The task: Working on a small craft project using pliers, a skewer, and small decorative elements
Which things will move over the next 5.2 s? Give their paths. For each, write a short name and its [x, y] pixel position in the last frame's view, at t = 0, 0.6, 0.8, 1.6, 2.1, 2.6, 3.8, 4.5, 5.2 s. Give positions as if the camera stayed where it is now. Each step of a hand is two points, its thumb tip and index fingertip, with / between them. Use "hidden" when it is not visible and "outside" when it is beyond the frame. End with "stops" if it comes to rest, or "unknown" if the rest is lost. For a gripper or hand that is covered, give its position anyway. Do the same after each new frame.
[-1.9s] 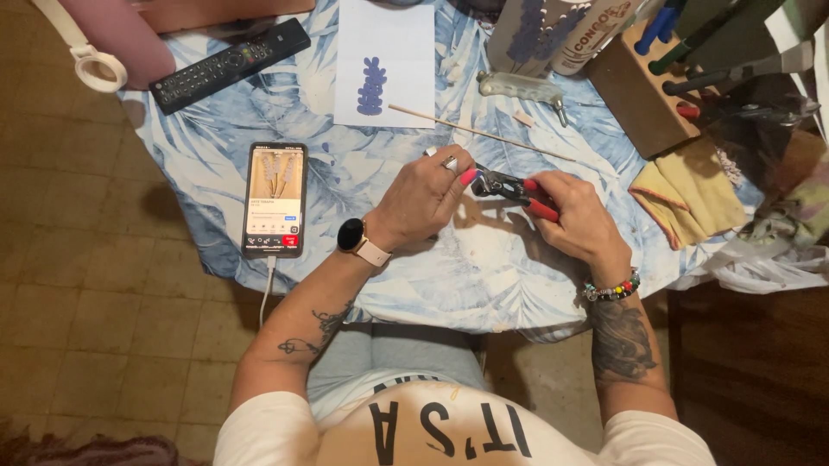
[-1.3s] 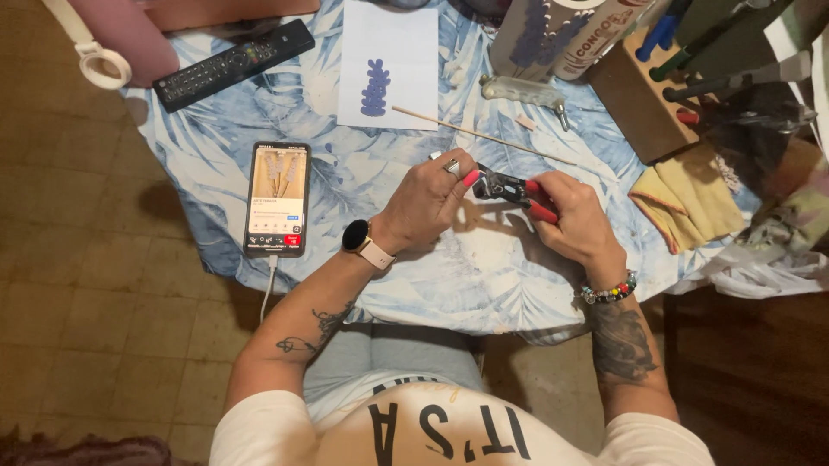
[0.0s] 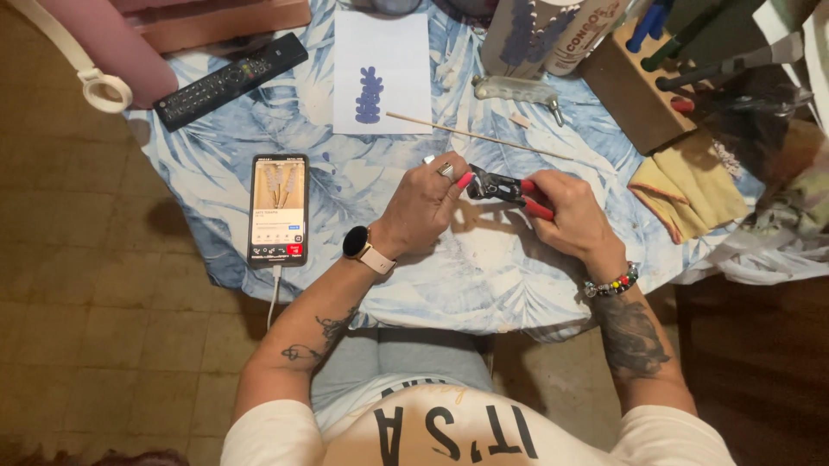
red-handled nipper pliers: [513, 192] [514, 189] [514, 190] [514, 190] [515, 190] [514, 191] [513, 194] [543, 162] [579, 181]
left hand: [464, 176]/[464, 193] [466, 176]/[461, 187] [464, 175]/[461, 189] [464, 176]/[460, 189] [464, 175]/[463, 192] [464, 179]/[460, 194] [464, 182]/[459, 195] [468, 174]/[467, 189] [493, 196]/[491, 206]
right hand: [527, 208]/[524, 189] [530, 214]/[521, 177] [530, 214]/[523, 179] [529, 214]/[521, 179] [530, 207]/[531, 188] [529, 216]/[523, 181] [528, 217]/[522, 183] [544, 190]/[544, 174] [524, 196]/[536, 181]

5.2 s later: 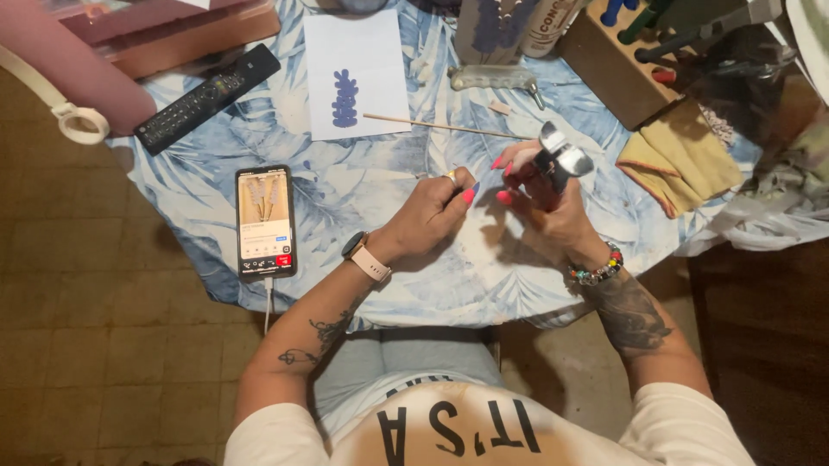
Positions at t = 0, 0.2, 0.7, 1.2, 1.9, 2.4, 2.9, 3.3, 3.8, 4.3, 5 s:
red-handled nipper pliers: [554, 168] [535, 170] [521, 177] [507, 188] [489, 180] stops
small blue tile chip: [475, 189] [486, 191] [480, 197] [477, 193] [435, 162] hidden hidden hidden hidden hidden hidden
left hand: [471, 191]/[472, 200] [476, 195]/[475, 205] [471, 188]/[473, 207] [474, 188]/[473, 208] [427, 162]/[425, 184] [427, 166]/[425, 180] [429, 165]/[430, 181] stops
right hand: [500, 188]/[511, 172] [486, 196]/[502, 176] [476, 205]/[487, 184] [480, 202]/[489, 189] [497, 200]/[498, 184] stops

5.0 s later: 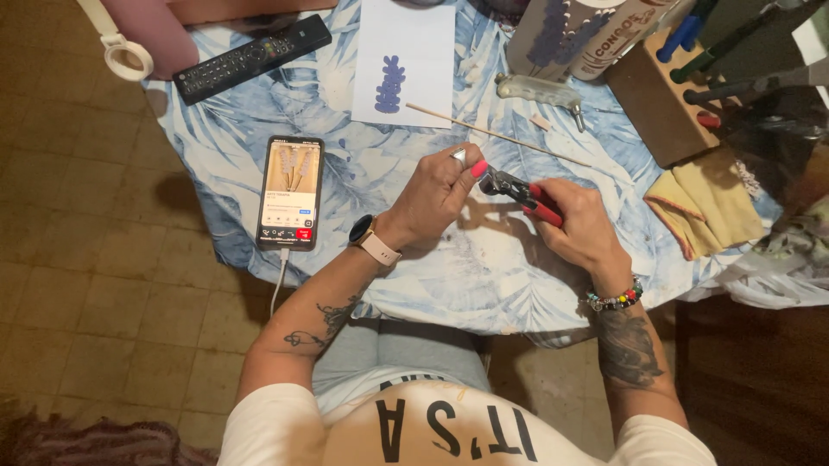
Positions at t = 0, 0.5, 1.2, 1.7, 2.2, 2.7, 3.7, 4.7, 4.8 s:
red-handled nipper pliers: [522, 194] [522, 194] [522, 195] [523, 197] [523, 198] [587, 133] [520, 100] [218, 98] [223, 103]
left hand: [477, 163]/[473, 185] [481, 161]/[476, 184] [477, 162]/[475, 188] [481, 169]/[476, 190] [484, 173]/[478, 187] [489, 182]/[486, 192] [466, 174]/[463, 186] [460, 211]/[466, 219] [471, 207]/[468, 213]
right hand: [534, 215]/[530, 192] [535, 217]/[529, 187] [534, 214]/[536, 204] [538, 219]/[531, 196] [534, 222]/[532, 193] [578, 167]/[601, 147] [509, 128]/[543, 76] [216, 123]/[190, 75] [226, 108]/[197, 66]

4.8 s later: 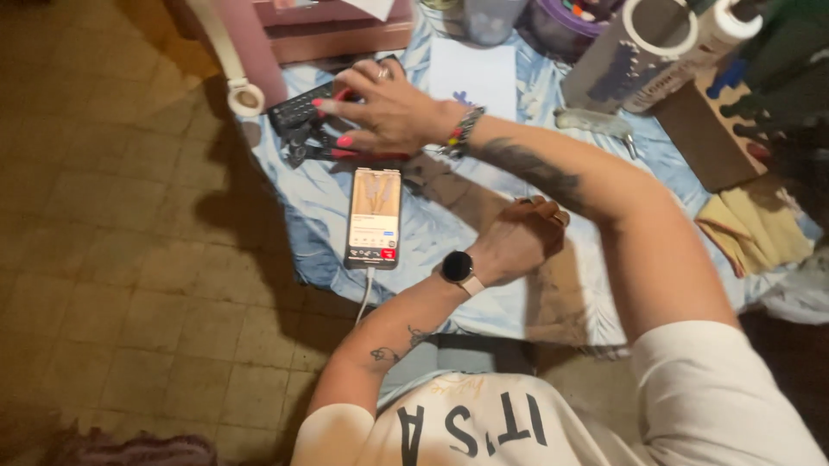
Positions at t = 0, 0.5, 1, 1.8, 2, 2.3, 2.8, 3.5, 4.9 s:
thin wooden skewer: [635, 194] [635, 194] [635, 194] [579, 161] [593, 161] [635, 158] [608, 196] [467, 177] [420, 178]
yellow cloth: [754, 230] [754, 230] [754, 230] [754, 230] [754, 230] [754, 230] [742, 206] [639, 230] [571, 233]
left hand: [554, 230]/[551, 235] [562, 202]/[554, 199] [538, 157]/[530, 149] [493, 141]/[487, 133] [498, 146]/[492, 136] [566, 204]/[569, 193] [516, 230]/[514, 228] [429, 237]/[426, 234] [393, 236]/[395, 234]
right hand: [341, 143]/[317, 107] [597, 165]/[601, 155] [579, 132]/[584, 120] [595, 191]/[599, 173] [620, 159]/[623, 153] [571, 240]/[571, 227] [715, 228]/[775, 207] [637, 252]/[671, 233] [560, 261]/[586, 247]

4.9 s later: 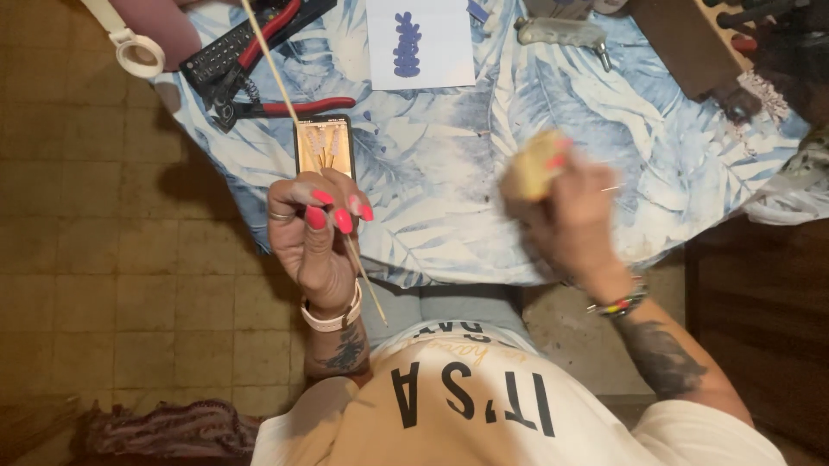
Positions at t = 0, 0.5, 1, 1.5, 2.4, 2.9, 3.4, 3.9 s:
thin wooden skewer: [308, 145] [345, 150] [364, 154] [424, 156] [454, 142] [473, 149] [513, 140] [548, 144]
yellow cloth: [536, 168] [452, 126] [624, 115] [516, 94] [560, 177] [727, 110] [687, 143] [749, 147]
left hand: [313, 211]/[318, 206] [341, 210]/[344, 205] [355, 207]/[359, 205] [417, 201]/[416, 202] [445, 180]/[447, 180] [469, 177]/[467, 178] [510, 173]/[507, 173] [578, 182]/[572, 180]
right hand: [528, 200]/[553, 183] [439, 152]/[458, 131] [604, 142]/[630, 119] [512, 128]/[524, 81] [554, 198]/[571, 193] [716, 151]/[733, 133] [685, 173]/[693, 161] [550, 251]/[537, 232]

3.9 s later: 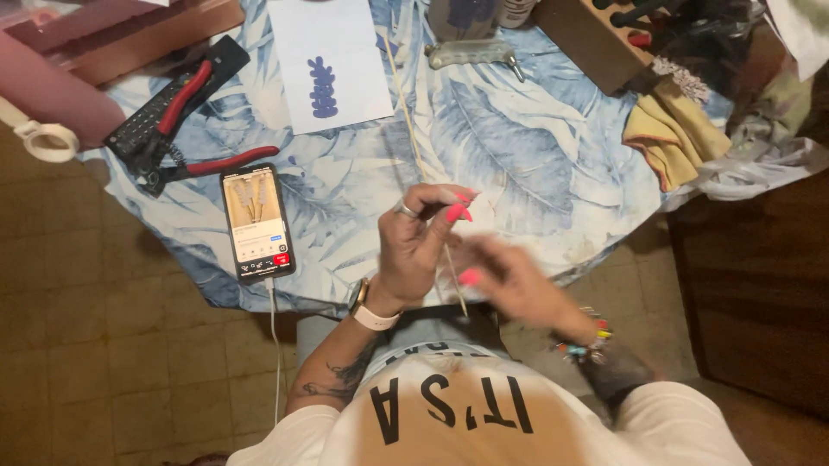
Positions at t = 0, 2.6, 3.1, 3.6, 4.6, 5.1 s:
small blue tile chip: hidden [377, 244] [340, 256] [365, 248] [411, 234] [420, 240]
thin wooden skewer: [424, 176] [583, 139] stops
pale sandpaper sheet with peach stain: outside outside outside [296, 18] [430, 224] [430, 224]
left hand: [459, 209]/[457, 206] [344, 239]/[359, 231] [316, 256]/[327, 247] [253, 295]/[255, 285] [395, 231]/[411, 215] [413, 255]/[423, 243]

